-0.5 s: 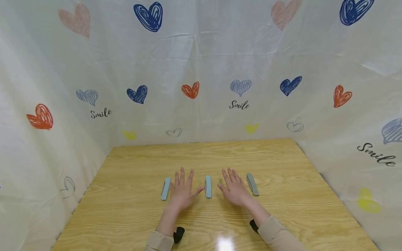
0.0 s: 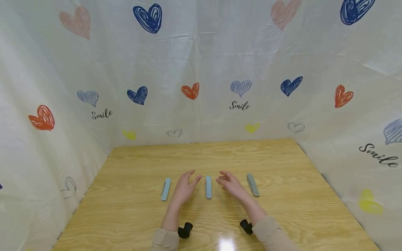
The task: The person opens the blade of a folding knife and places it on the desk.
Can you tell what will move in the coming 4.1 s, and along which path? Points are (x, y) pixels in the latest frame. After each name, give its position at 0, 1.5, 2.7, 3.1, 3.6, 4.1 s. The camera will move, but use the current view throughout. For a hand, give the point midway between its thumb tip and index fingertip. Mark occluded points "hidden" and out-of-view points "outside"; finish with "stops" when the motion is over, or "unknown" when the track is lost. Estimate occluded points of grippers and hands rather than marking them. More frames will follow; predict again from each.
left hand: (196, 175) (204, 186) (206, 185) stops
right hand: (217, 177) (210, 182) stops

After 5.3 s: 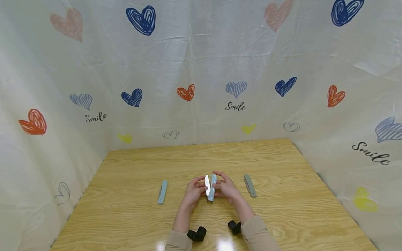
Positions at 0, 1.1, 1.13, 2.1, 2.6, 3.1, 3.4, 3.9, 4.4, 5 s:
left hand: (205, 184) (202, 183) (202, 183) (199, 181) (198, 181) (196, 180) (195, 180) stops
right hand: (211, 180) (213, 181) (214, 181) (219, 178) (220, 178) (221, 176) stops

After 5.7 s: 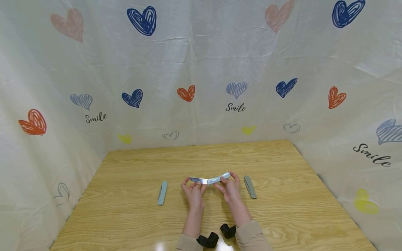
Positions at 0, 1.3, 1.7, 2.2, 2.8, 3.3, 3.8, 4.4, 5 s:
light blue folding knife: (210, 181) (210, 179) (210, 178) (208, 173) stops
left hand: (192, 182) (191, 183) (191, 182) (190, 177) (191, 175) (192, 177) (192, 177) (189, 176) (164, 180)
right hand: (224, 176) (224, 177) (225, 176) (223, 172) (222, 171) (222, 172) (223, 173) (213, 175) (179, 186)

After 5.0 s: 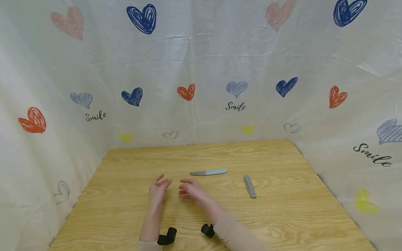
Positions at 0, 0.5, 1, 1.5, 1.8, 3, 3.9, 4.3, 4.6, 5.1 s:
light blue folding knife: (162, 192) (162, 192) (162, 192) (166, 190) (176, 187) (205, 187) (208, 187) stops
left hand: (163, 178) (149, 191) (152, 194) (160, 193) (170, 188) (201, 184) stops
right hand: (178, 185) (163, 192) (163, 191) (167, 189) (174, 185) (202, 179) (205, 179) stops

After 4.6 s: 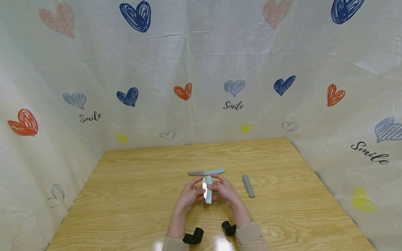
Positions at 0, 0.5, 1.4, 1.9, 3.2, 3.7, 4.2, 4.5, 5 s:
left hand: (202, 186) (201, 185) (199, 185) (198, 185) (196, 185) stops
right hand: (205, 181) (206, 181) (208, 180) (210, 181) (214, 180) (216, 180) stops

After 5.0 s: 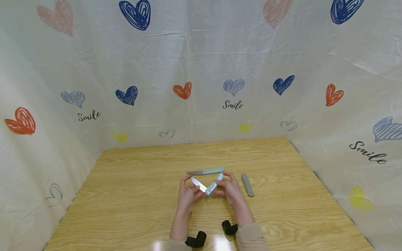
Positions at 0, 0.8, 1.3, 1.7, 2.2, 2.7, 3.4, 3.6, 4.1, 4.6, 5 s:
light blue folding knife: (210, 190) (209, 188) (209, 187) (209, 185) (208, 184) (208, 181) stops

